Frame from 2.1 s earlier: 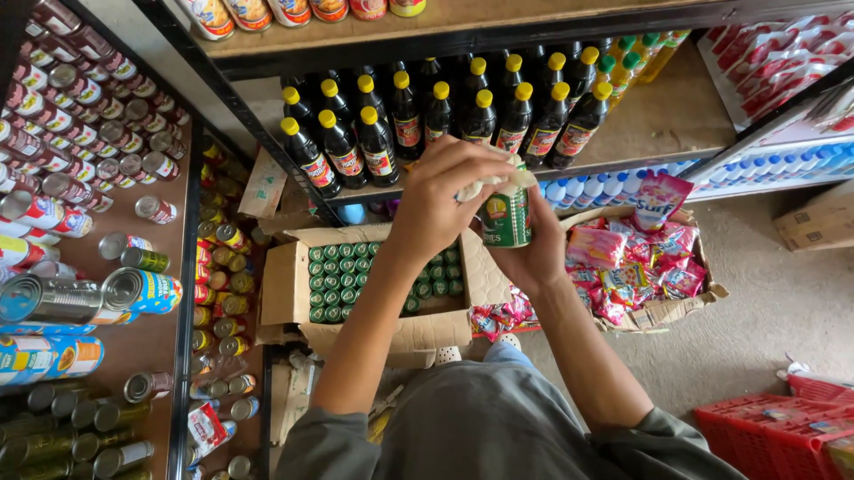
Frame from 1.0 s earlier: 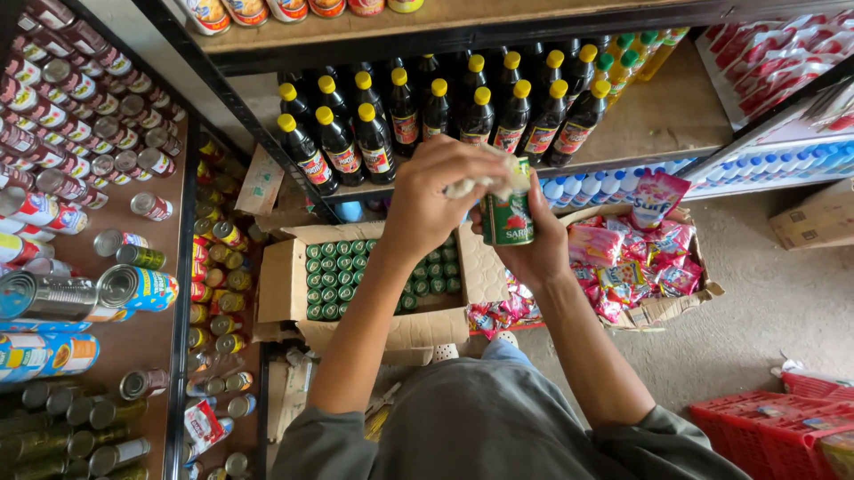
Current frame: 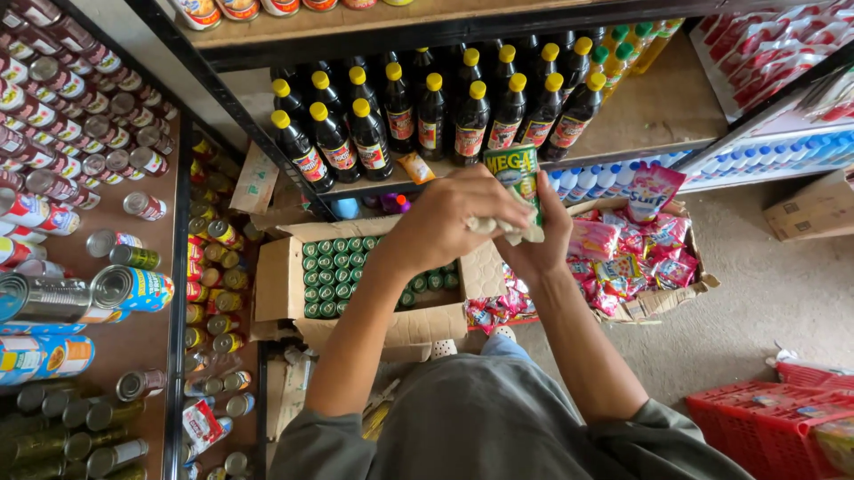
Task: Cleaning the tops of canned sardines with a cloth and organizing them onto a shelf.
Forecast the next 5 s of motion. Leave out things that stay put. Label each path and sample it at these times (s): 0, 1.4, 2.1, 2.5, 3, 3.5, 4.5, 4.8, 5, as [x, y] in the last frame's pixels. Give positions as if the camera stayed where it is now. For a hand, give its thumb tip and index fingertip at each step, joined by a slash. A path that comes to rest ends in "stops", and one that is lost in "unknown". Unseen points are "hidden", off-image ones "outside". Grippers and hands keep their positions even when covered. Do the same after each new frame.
green sardine can: [512, 180] [512, 187] [505, 186] [499, 201] [500, 194] [489, 200] [498, 198] stops
small off-white cloth: [510, 227] [503, 195] [497, 205] [494, 187] [480, 212] [477, 184] [490, 202] stops
left hand: [511, 231]/[529, 227] [488, 204]/[499, 191] [487, 209]/[510, 195] [498, 181]/[503, 176] [477, 214]/[487, 206] [475, 183]/[478, 175] [481, 195]/[498, 189] [478, 196]/[492, 183] [474, 190]/[486, 182]
right hand: [547, 178]/[512, 164] [486, 200]/[505, 156] [480, 196]/[495, 152] [472, 207]/[486, 170] [493, 202]/[495, 168] [472, 214]/[482, 174] [476, 213]/[486, 171] stops

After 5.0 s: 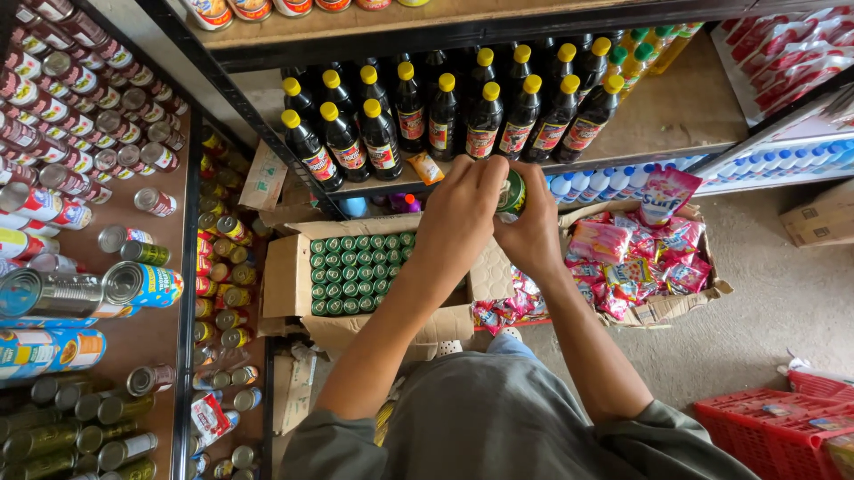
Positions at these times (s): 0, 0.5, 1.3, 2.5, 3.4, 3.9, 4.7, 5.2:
green sardine can: [510, 196] [519, 193] [506, 203] [481, 206] [432, 282] [424, 291] hidden hidden
small off-white cloth: [502, 197] [506, 202] [504, 182] [481, 206] [403, 291] [403, 295] [396, 277] [436, 147]
left hand: [485, 188]/[499, 181] [503, 206]/[508, 194] [494, 184]/[497, 179] [475, 203]/[487, 194] [401, 291]/[398, 286] [400, 295]/[398, 290] [394, 275]/[392, 270] [437, 144]/[436, 130]
right hand: [488, 206]/[502, 166] [497, 204]/[512, 166] [484, 212]/[498, 183] [491, 186]/[459, 200] [424, 291]/[430, 275] [420, 297]/[429, 283] [409, 279]/[404, 263] [477, 148]/[471, 112]

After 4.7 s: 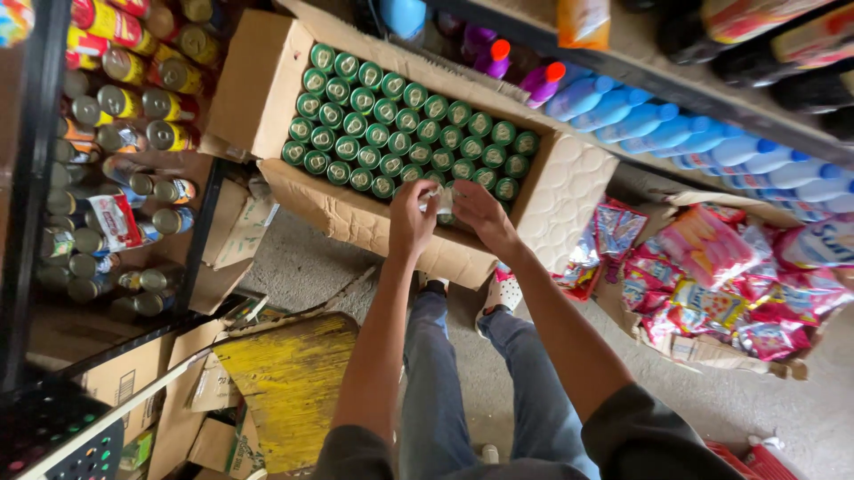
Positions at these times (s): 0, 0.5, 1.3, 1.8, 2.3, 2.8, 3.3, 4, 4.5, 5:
small off-white cloth: [438, 200] outside hidden hidden hidden hidden hidden hidden outside outside
left hand: [436, 197]/[437, 186] outside unknown

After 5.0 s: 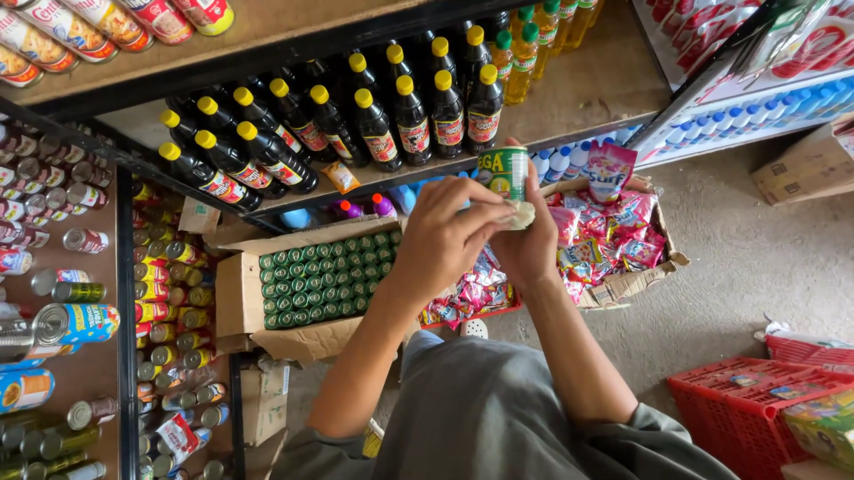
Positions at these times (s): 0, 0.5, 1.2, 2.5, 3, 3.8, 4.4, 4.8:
green sardine can: [503, 184] [491, 199] [504, 178] [517, 180] [504, 193] [517, 188] [506, 205] [506, 204]
small off-white cloth: [516, 215] [496, 165] [529, 218] [535, 211] [518, 195] [524, 191] [508, 174] [507, 165]
left hand: [503, 219]/[513, 210] [487, 177]/[496, 165] [514, 228]/[527, 221] [523, 216]/[536, 207] [504, 208]/[516, 199] [504, 206]/[518, 193] [496, 189]/[510, 182] [495, 183]/[507, 171]
right hand: [532, 183]/[512, 147] [528, 171]/[475, 183] [531, 176]/[513, 138] [549, 166]/[506, 158] [531, 169]/[488, 169] [553, 170]/[514, 154] [536, 175]/[504, 157] [535, 173]/[491, 168]

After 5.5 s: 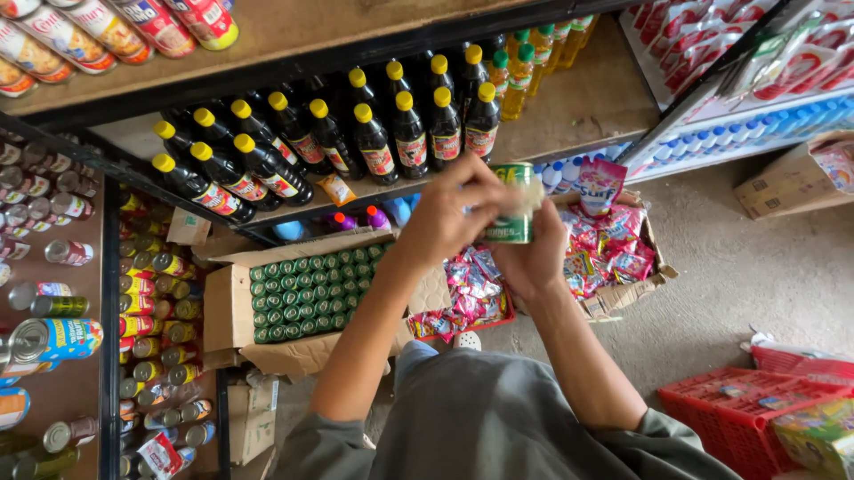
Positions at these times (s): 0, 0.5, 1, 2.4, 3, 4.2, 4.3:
green sardine can: [510, 204] [508, 215] [502, 212] [512, 186] [505, 206] [503, 191] [499, 205]
small off-white cloth: [523, 197] [518, 179] [508, 171] [530, 219] [510, 172] [509, 169] [498, 161]
left hand: [509, 207]/[518, 201] [503, 192]/[518, 182] [492, 187]/[509, 180] [510, 227]/[527, 225] [494, 186]/[509, 175] [498, 189]/[508, 180] [488, 174]/[499, 161]
right hand: [544, 189]/[507, 187] [538, 191]/[498, 194] [533, 186]/[491, 183] [539, 180]/[504, 179] [532, 178]/[493, 178] [535, 174]/[514, 146] [527, 178]/[493, 161]

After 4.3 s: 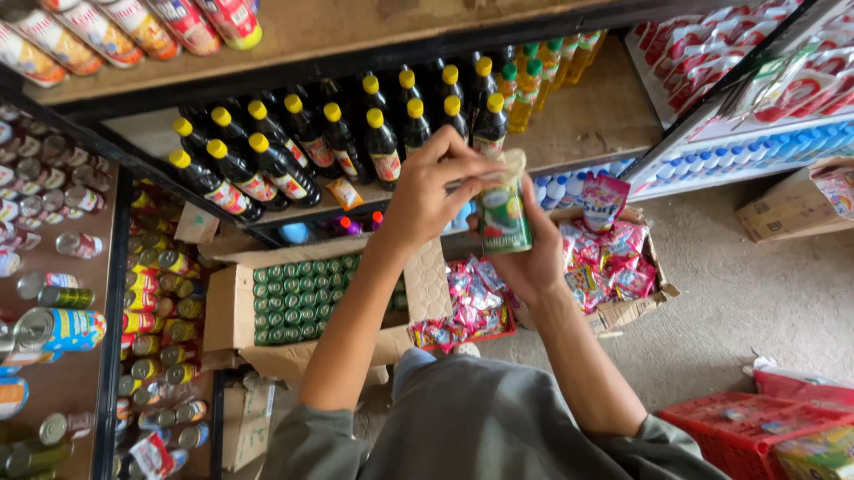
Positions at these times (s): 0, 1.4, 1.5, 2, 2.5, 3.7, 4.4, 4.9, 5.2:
green sardine can: [504, 212] [505, 202] [509, 190] [508, 211] [508, 221] [512, 204] [516, 195] [500, 213] [514, 198]
small off-white cloth: [506, 168] [520, 210] [528, 229] [526, 225] [516, 187] [524, 195] [535, 232] [510, 171] [526, 197]
left hand: [495, 180]/[506, 167] [506, 222]/[513, 215] [515, 237]/[528, 228] [507, 235]/[513, 230] [502, 202]/[515, 194] [508, 210]/[520, 201] [519, 240]/[529, 237] [505, 189]/[509, 175] [514, 211]/[521, 201]
right hand: [533, 186]/[500, 169] [533, 186]/[499, 187] [532, 172]/[499, 181] [532, 195]/[513, 168] [539, 190]/[496, 182] [536, 186]/[500, 184] [546, 190]/[513, 185] [523, 194]/[501, 168] [540, 189]/[524, 150]

